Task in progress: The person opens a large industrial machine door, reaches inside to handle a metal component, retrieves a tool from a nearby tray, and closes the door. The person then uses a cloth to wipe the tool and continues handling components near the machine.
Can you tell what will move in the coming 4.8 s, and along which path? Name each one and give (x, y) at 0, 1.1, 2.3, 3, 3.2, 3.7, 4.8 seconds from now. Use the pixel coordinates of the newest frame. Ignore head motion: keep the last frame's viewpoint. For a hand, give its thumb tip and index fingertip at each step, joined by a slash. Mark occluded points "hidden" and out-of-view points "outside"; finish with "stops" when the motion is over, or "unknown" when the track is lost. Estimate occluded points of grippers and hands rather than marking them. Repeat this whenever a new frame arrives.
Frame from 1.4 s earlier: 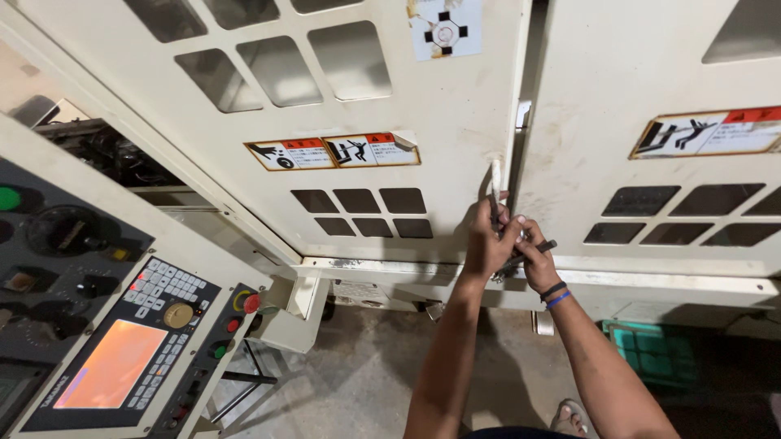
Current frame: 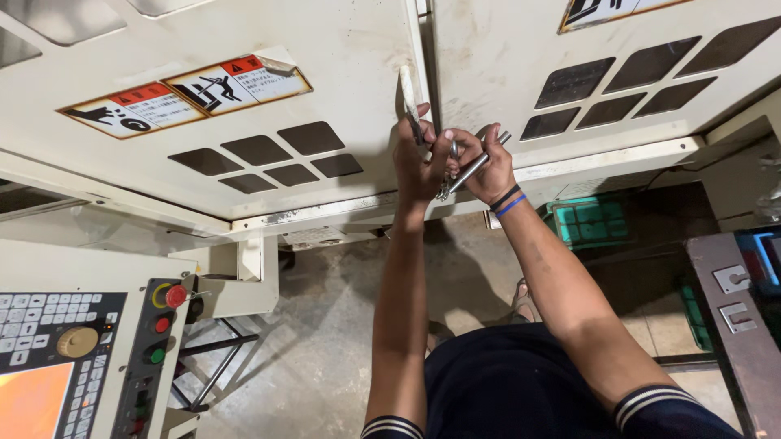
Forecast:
steel cylindrical rod: (475, 165) (563, 212) (569, 185) (586, 199) (585, 199) (585, 203) (520, 168)
small shiny metal wrench: (448, 171) (467, 166) (475, 157) (477, 157) (478, 156) (473, 156) (472, 159)
left hand: (445, 131)/(423, 108) (463, 127)/(444, 114) (469, 124)/(446, 97) (470, 126)/(450, 101) stops
right hand: (503, 123)/(443, 136) (575, 168)/(564, 204) (623, 178)/(558, 172) (646, 192)/(574, 185) (645, 190)/(578, 186) (640, 195)/(572, 193) (503, 146)/(501, 130)

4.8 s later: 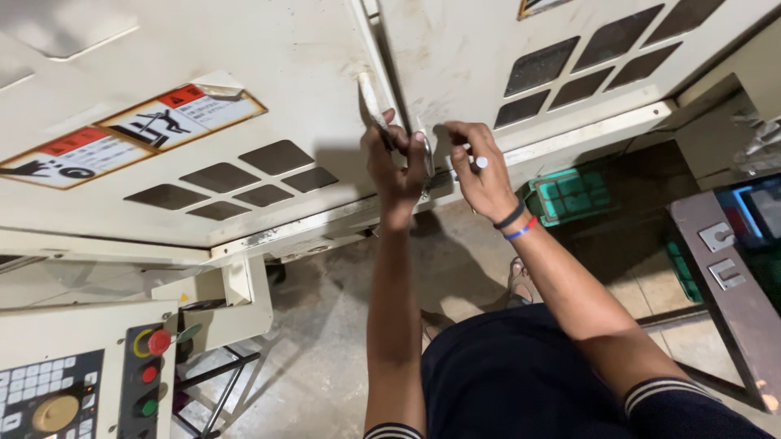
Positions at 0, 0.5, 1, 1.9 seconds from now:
steel cylindrical rod: (477, 165) (438, 167) (435, 170) (434, 172)
left hand: (416, 136)/(390, 115) (403, 136)/(389, 134) (401, 139)/(376, 120) (400, 144)/(374, 123)
right hand: (454, 147)/(450, 130) (420, 155)/(408, 153) (414, 159)/(405, 154) (412, 163)/(405, 155)

